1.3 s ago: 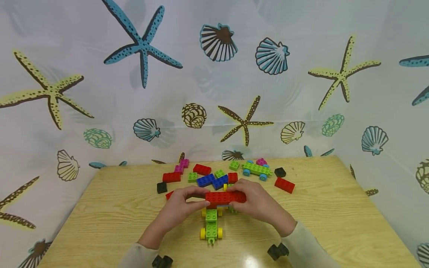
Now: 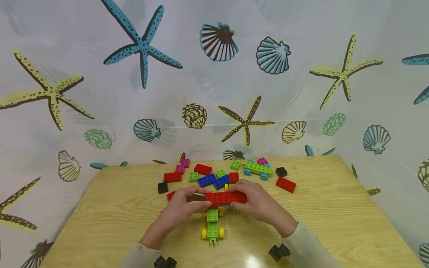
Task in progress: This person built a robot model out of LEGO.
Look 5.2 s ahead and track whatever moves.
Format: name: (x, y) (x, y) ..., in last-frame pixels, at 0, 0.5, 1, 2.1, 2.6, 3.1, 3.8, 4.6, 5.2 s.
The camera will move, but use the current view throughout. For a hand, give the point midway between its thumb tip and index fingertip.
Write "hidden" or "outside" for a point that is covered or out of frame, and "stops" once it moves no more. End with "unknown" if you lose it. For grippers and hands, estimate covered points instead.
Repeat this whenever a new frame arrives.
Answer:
LEGO robot model with red beam and green wheeled legs: (225, 207) (225, 207) (223, 206) (218, 200) stops
left hand: (201, 191) (200, 191) (198, 190) (189, 184) stops
right hand: (217, 192) (216, 192) (220, 184) (222, 172) (222, 175) (222, 180) (220, 184) (218, 180) (220, 180)

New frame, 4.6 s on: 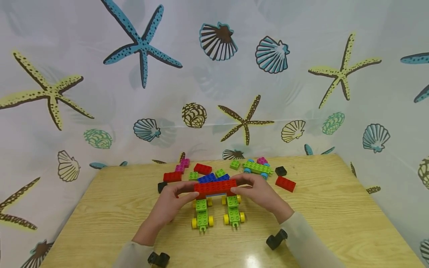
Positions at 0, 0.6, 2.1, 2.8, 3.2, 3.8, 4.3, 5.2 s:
right hand: (218, 179) (219, 180) (214, 181) (219, 181) (218, 181) (230, 175) (253, 164) (262, 164)

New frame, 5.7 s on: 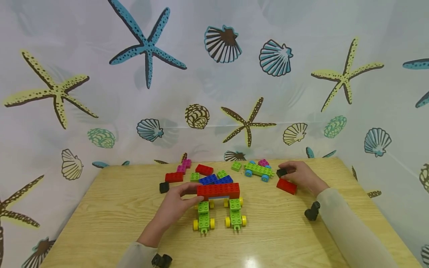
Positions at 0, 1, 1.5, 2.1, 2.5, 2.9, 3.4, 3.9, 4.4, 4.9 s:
black square brick: (282, 173) (282, 172) (274, 169) (252, 178) (243, 181) (240, 182) (239, 183) stops
right hand: (262, 168) (262, 167) (254, 165) (235, 173) (228, 176) (225, 178) (223, 179) stops

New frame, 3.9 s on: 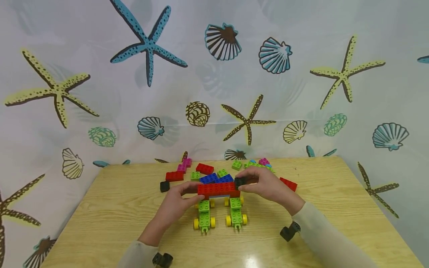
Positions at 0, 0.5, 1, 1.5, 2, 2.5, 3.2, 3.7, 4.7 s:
left hand: (194, 183) (194, 184) (194, 183) (195, 182) (195, 181) (194, 182) (160, 173) (161, 176) (162, 180)

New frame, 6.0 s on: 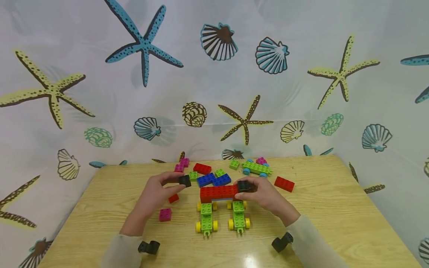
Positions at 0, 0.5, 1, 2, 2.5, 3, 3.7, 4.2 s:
black square brick: (185, 181) (195, 184) (198, 187) (200, 189) stops
left hand: (177, 174) (187, 178) (189, 180) (191, 184) (191, 185) (192, 186) (195, 188) (195, 188)

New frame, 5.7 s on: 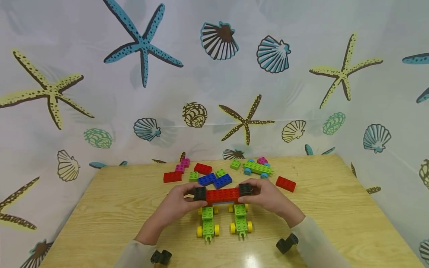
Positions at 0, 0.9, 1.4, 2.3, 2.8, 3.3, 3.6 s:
right hand: (225, 187) (258, 179) (272, 173) (272, 177) stops

